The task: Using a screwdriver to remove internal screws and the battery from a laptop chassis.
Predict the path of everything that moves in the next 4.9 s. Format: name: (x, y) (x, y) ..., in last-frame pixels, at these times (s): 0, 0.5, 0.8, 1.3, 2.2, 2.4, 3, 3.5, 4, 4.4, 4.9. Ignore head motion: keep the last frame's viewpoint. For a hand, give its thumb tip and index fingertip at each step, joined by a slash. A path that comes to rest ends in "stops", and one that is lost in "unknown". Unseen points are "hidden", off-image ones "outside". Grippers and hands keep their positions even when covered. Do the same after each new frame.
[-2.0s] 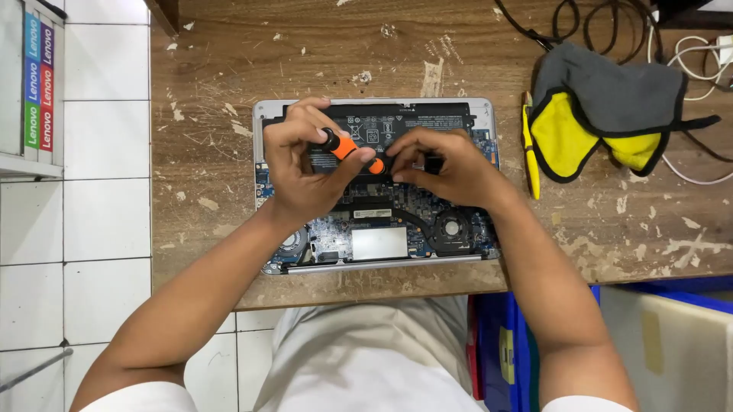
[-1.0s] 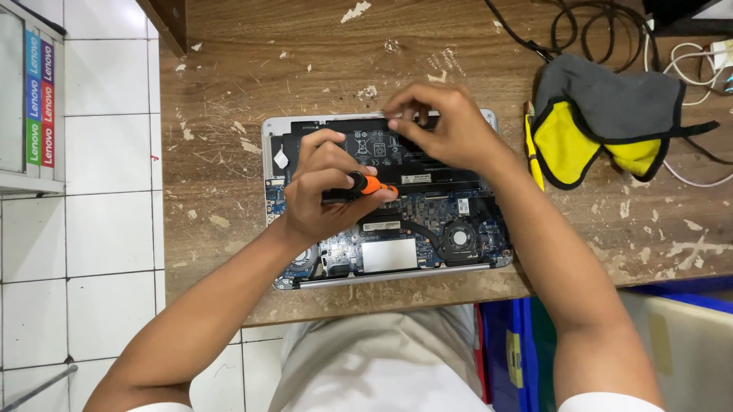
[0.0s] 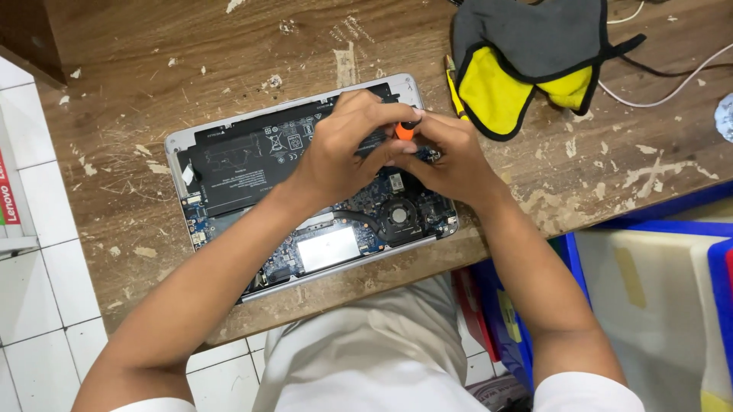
orange and black screwdriver: (404, 130) (404, 133) (397, 142) (398, 147) (392, 142) (397, 141) (391, 140) (390, 141) (394, 140) (391, 139) (398, 137)
left hand: (415, 147)/(416, 114) (414, 148)/(419, 117) (420, 150)/(409, 134) (423, 156)/(417, 144) (422, 163)/(396, 134) (404, 145)/(410, 140) (418, 153)/(394, 135) (420, 166)/(396, 135) (410, 152)/(400, 136) (411, 157)/(400, 130) (403, 145)/(407, 129)
right hand: (383, 150)/(401, 145) (384, 151)/(404, 145) (387, 153)/(397, 159) (391, 155)/(394, 150) (389, 150)/(404, 149) (399, 161)/(383, 146) (377, 171)/(396, 148) (386, 156)/(396, 148) (397, 157)/(385, 151) (392, 157)/(382, 150) (390, 164)/(373, 147)

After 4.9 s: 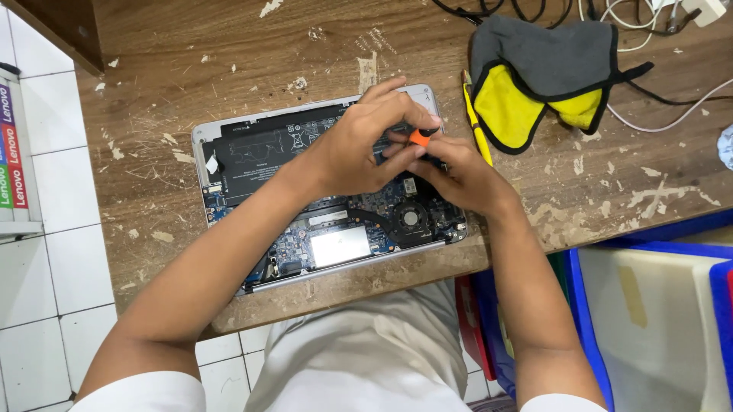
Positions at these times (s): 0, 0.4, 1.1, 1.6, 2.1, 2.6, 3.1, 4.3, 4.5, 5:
orange and black screwdriver: (419, 138) (421, 139) (251, 122) (162, 117) (166, 142) (192, 146) (188, 144) (175, 137) (173, 136) (176, 149)
black laptop battery: (309, 150) (309, 150) (309, 150) (309, 150) (309, 150) (311, 145) (312, 145) (410, 103) (440, 98) (514, 85)
left hand: (424, 146)/(429, 132) (431, 149)/(431, 129) (248, 123)/(196, 112) (155, 113)/(104, 98) (220, 161)/(179, 151) (198, 158)/(192, 160) (200, 160)/(195, 161) (214, 159)/(186, 151) (209, 142)/(196, 139) (203, 165)/(210, 154)
right hand: (407, 167)/(392, 150) (407, 164)/(404, 157) (321, 141)/(319, 137) (290, 94)/(284, 89) (274, 150)/(263, 112) (275, 127)/(265, 113) (278, 137)/(264, 114) (390, 56)/(406, 51) (427, 51)/(444, 47) (492, 27)/(511, 47)

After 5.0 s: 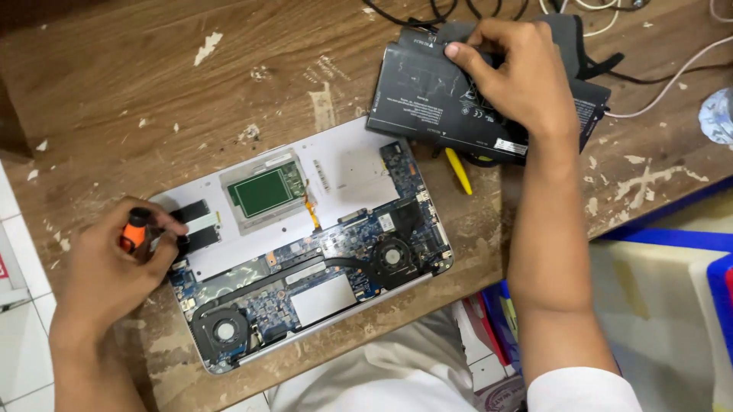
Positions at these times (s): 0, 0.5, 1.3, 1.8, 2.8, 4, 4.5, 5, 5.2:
orange and black screwdriver: (134, 233) (122, 232) (126, 244) (148, 231) (170, 218) (156, 196) (317, 178) (348, 153) (368, 169)
black laptop battery: (483, 97) (491, 89) (510, 98) (499, 101) stops
left hand: (168, 242)/(173, 229) (174, 232)/(164, 221) (173, 240)/(171, 227) (187, 235)/(179, 231) (181, 234)/(160, 241) (171, 233)/(148, 216) (331, 173)/(345, 156) (329, 143)/(358, 177) (356, 230)/(371, 212)
right hand: (450, 45)/(474, 62) (480, 34)/(504, 61) (410, 57)/(428, 61) (349, 116)/(359, 113) (350, 129)/(353, 120) (340, 203)/(330, 198) (337, 218)/(344, 217) (326, 216)/(343, 221) (354, 184)/(357, 182)

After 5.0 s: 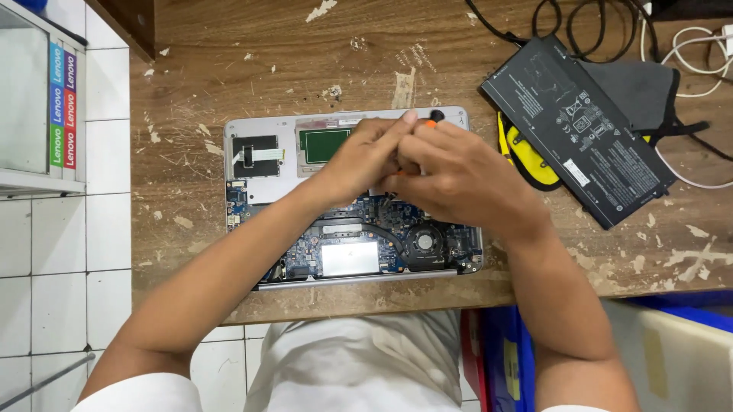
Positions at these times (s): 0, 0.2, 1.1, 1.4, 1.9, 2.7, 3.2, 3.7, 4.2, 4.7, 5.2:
orange and black screwdriver: (424, 128) (436, 146) (438, 132) (435, 132) (426, 152) (424, 145) (399, 163) (394, 160) (397, 159) (451, 146) (462, 189)
open silver laptop: (352, 196) (352, 196) (331, 175) (332, 196) (314, 186) stops
left hand: (410, 114)/(422, 156) (406, 201)/(424, 190) (380, 259)/(398, 186) (380, 280)/(401, 203) (362, 266)/(380, 195) (348, 192)/(351, 177) (350, 193)/(353, 176) (364, 192)/(361, 165) (367, 182)/(364, 173) (367, 177)/(363, 177) (364, 175)/(367, 175)
right hand: (386, 177)/(398, 188) (420, 157)/(423, 156) (427, 142)/(419, 125) (428, 143)/(424, 127) (426, 163)/(409, 149) (396, 172)/(400, 173) (397, 172)/(399, 169) (393, 166)/(397, 162) (395, 165)/(396, 162) (432, 138)/(442, 126) (474, 140)/(493, 137)

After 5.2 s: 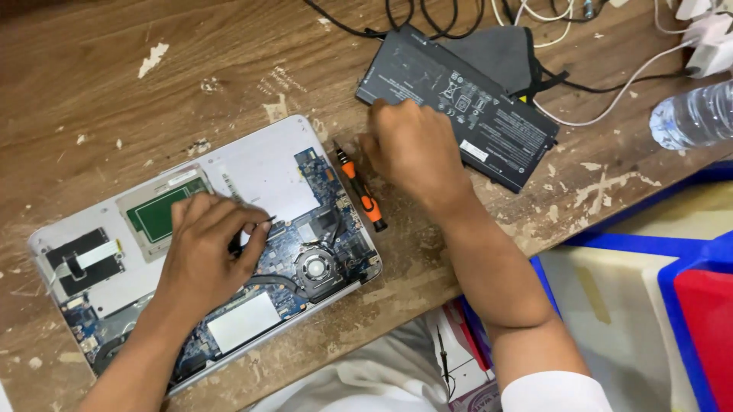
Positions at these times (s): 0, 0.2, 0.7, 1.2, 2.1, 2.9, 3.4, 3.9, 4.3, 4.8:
small yellow brush: (383, 127) (383, 124) (346, 147) (310, 197) (297, 215) (305, 217) (310, 212) (274, 235) (295, 222) (317, 212)
right hand: (369, 147)/(386, 138) (397, 149)/(403, 143) (353, 157)/(348, 149) (297, 210)/(305, 204) (294, 223)/(301, 218) (303, 221)/(310, 223) (305, 217)/(309, 216) (287, 228)/(294, 229) (300, 222)/(307, 223) (314, 215)/(318, 213)

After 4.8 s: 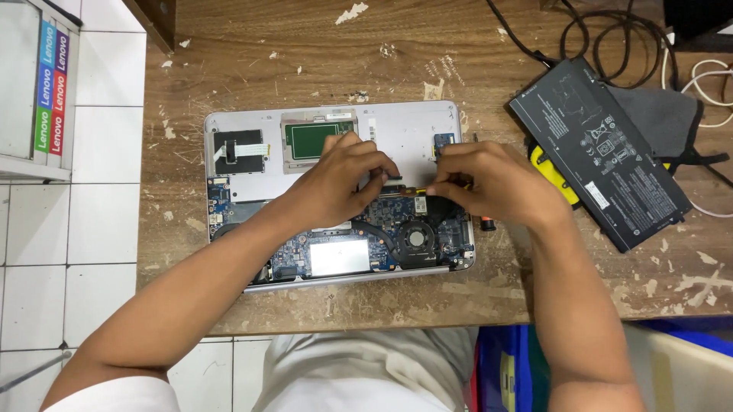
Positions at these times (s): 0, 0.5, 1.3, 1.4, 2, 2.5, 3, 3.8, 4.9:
small yellow brush: (449, 187) (409, 182) (412, 180) (421, 176) (433, 172) (444, 168) (431, 184) stops
left hand: (381, 180)/(390, 180) (375, 177)/(389, 180) (367, 183)/(388, 181) (366, 183)/(389, 181) (367, 184)/(387, 180) (367, 183)/(379, 174) (358, 185)/(378, 175) stops
right hand: (437, 190)/(440, 190) (406, 183)/(418, 183) (410, 183)/(424, 178) (416, 179)/(431, 174) (408, 183)/(418, 180) (430, 170)/(439, 169) (416, 188)/(427, 187) (421, 196)/(430, 193) (417, 189)/(429, 188)

